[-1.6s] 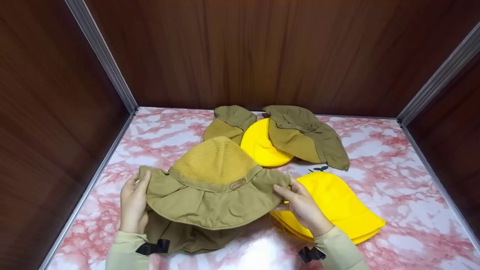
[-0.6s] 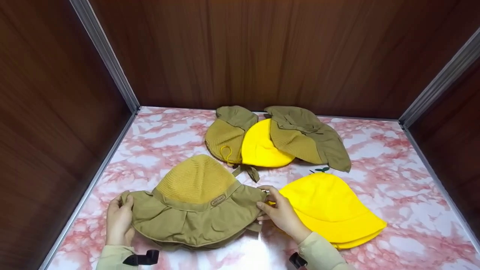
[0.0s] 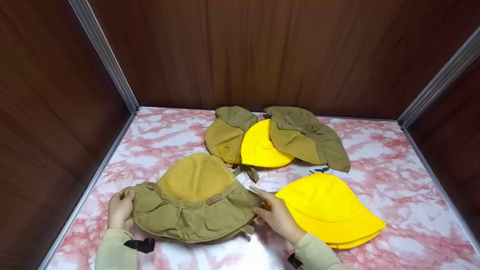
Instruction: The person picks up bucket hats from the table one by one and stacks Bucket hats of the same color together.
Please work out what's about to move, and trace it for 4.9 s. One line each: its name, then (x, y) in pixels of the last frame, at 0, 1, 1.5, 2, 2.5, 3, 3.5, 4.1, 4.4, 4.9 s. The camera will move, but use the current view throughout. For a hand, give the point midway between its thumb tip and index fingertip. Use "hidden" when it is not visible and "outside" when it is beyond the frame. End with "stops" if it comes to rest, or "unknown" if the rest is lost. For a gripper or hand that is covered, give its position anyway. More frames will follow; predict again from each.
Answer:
left hand: (136, 186) (205, 184) unknown
right hand: (255, 196) (257, 201) (266, 192) (280, 178) (316, 152) (327, 158) (308, 163) (285, 170) (279, 164) (276, 158)

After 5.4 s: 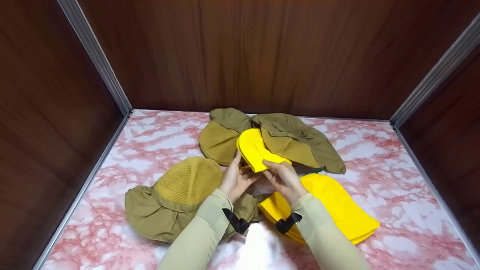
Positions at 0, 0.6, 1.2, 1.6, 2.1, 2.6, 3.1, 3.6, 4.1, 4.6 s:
yellow bucket hat with green sprout: (257, 151) (257, 164) (260, 165) (260, 153) (264, 152) (272, 159) (277, 165) (281, 170) (291, 172) (307, 184)
left hand: (248, 151) (249, 147) (248, 153) (248, 152) (260, 158) (262, 161) (249, 153) (251, 159) (258, 162) (261, 165)
right hand: (268, 157) (265, 170) (276, 181) (298, 165) (304, 162) (303, 164) (309, 171) (316, 175) (329, 174) (345, 182)

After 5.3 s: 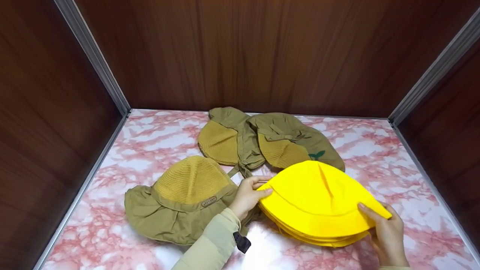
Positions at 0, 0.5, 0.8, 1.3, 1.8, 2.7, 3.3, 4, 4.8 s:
yellow bucket hat with green sprout: (319, 199) (321, 204) (318, 205) (317, 206) (314, 204) (314, 208) (314, 214) stops
left hand: (276, 182) (279, 186) (278, 184) (289, 183) (302, 192) (299, 196) (299, 198) (298, 197) (279, 156)
right hand: (368, 197) (366, 202) (364, 203) (335, 186) (314, 186) (310, 189) (307, 187) (303, 162) (304, 165)

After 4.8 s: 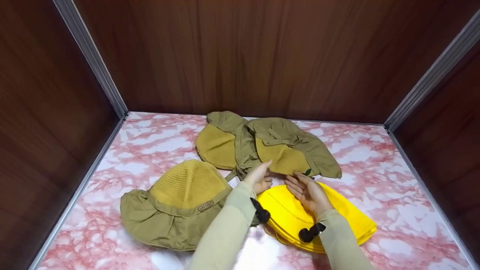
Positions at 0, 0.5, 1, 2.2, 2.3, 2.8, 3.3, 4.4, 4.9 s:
olive bucket hat with mustard knit crown and bow: (289, 146) (291, 148) (292, 158) (285, 182) (286, 186) (292, 197) (286, 180) (274, 180) (267, 177)
left hand: (276, 161) (279, 155) (298, 170) (245, 155) (244, 155) (261, 194) (264, 189) (254, 180) (250, 180)
right hand: (301, 170) (300, 169) (305, 161) (329, 174) (329, 177) (332, 180) (310, 190) unknown

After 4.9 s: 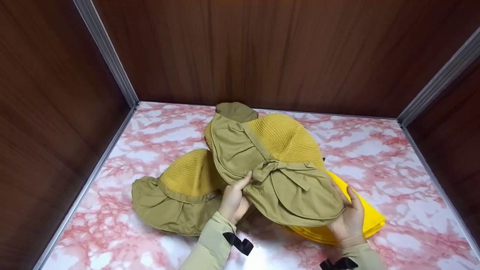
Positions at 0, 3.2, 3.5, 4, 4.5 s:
olive bucket hat with mustard knit crown and bow: (275, 167) (277, 187) (269, 187) (252, 184) (231, 180)
left hand: (258, 169) (222, 164) (215, 167) (194, 168) (165, 167)

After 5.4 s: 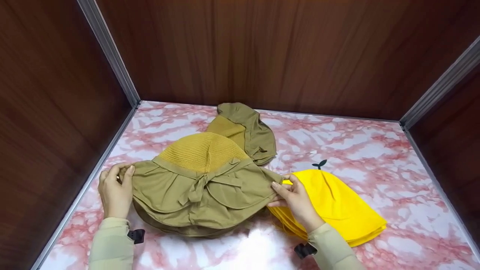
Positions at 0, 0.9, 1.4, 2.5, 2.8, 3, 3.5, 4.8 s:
olive bucket hat with mustard knit crown and bow: (204, 180) (192, 176) (193, 180) (195, 183) (197, 184) (197, 186) (199, 188) (200, 189)
left hand: (135, 164) (118, 161) (129, 168) (189, 155) (201, 157) (203, 159) (207, 163) (209, 165)
right hand: (279, 181) (268, 174) (263, 180) (241, 179) (228, 187) (228, 188) stops

